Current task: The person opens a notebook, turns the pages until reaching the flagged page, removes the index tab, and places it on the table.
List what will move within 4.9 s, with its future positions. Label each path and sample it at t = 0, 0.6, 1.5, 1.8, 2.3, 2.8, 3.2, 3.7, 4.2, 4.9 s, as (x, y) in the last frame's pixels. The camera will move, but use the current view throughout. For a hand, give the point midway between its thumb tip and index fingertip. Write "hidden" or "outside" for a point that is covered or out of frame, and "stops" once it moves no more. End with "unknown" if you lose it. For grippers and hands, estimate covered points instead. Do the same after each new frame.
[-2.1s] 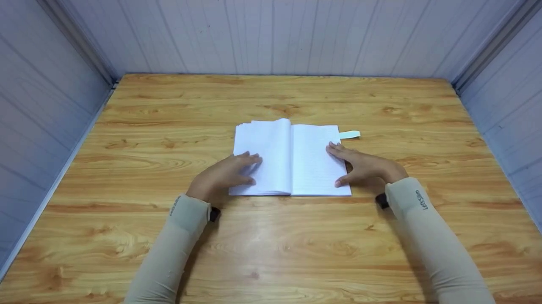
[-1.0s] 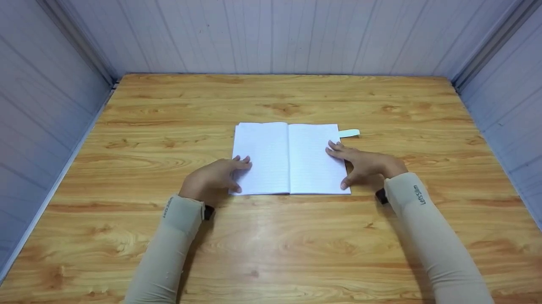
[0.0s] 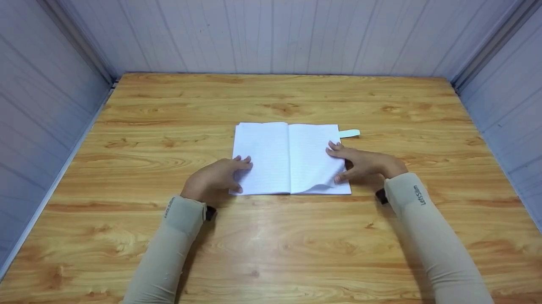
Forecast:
white lined notebook page: (316, 157) (316, 156) (316, 155) (316, 154) (316, 154) (315, 152) (316, 145) (316, 140) (303, 140) (297, 143)
left hand: (244, 175) (257, 171) (313, 173) (321, 178) (319, 177) (316, 173) (315, 166) (306, 150) (291, 138) (282, 139)

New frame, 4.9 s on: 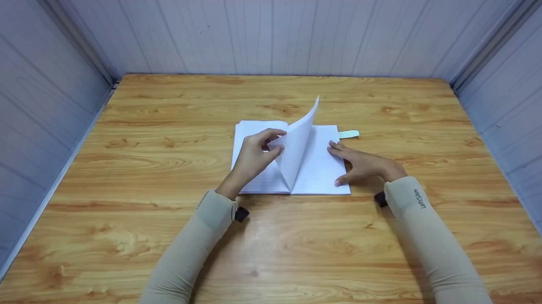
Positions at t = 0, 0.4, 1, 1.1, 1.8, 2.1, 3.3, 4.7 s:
white lined notebook page: (296, 144) (293, 145) (290, 146) (288, 145) (263, 157) stops
left hand: (282, 139) (277, 139) (276, 144) (275, 146) (263, 165) (255, 170) stops

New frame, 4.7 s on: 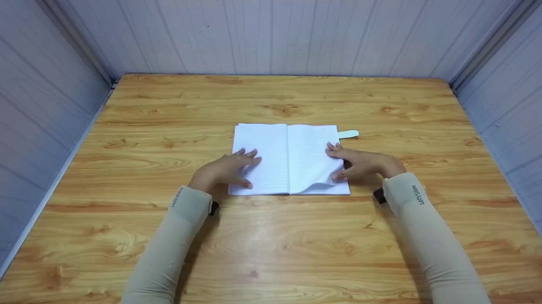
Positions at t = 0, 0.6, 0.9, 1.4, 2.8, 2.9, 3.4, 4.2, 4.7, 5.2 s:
white lined notebook page: hidden hidden hidden hidden (316, 154) (316, 153) (317, 146) (307, 140) (296, 143) (292, 147)
left hand: (254, 171) (259, 169) (271, 163) (300, 168) (319, 175) (318, 174) (318, 163) (299, 140) (284, 140) (277, 140)

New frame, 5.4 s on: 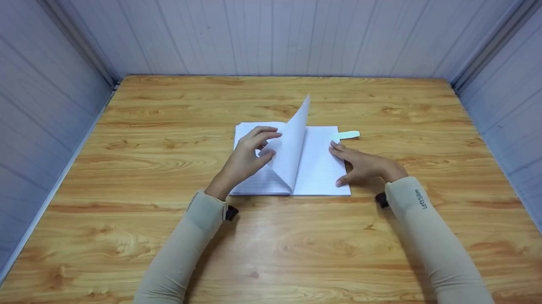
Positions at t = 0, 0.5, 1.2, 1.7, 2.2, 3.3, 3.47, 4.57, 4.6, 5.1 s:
white lined notebook page: (290, 147) (282, 145) (263, 156) stops
left hand: (275, 142) (264, 149) (255, 165) (247, 172) stops

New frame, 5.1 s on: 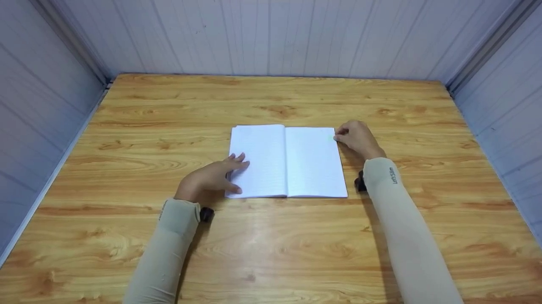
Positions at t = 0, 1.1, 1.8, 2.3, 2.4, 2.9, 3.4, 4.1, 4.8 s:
pale green index tab: (337, 136) (337, 137) (348, 138) (354, 138) (355, 138) (356, 140) (356, 141) (353, 140) (352, 141)
right hand: (333, 135) (336, 135) (347, 133) (352, 133) (353, 134) (354, 136) stops

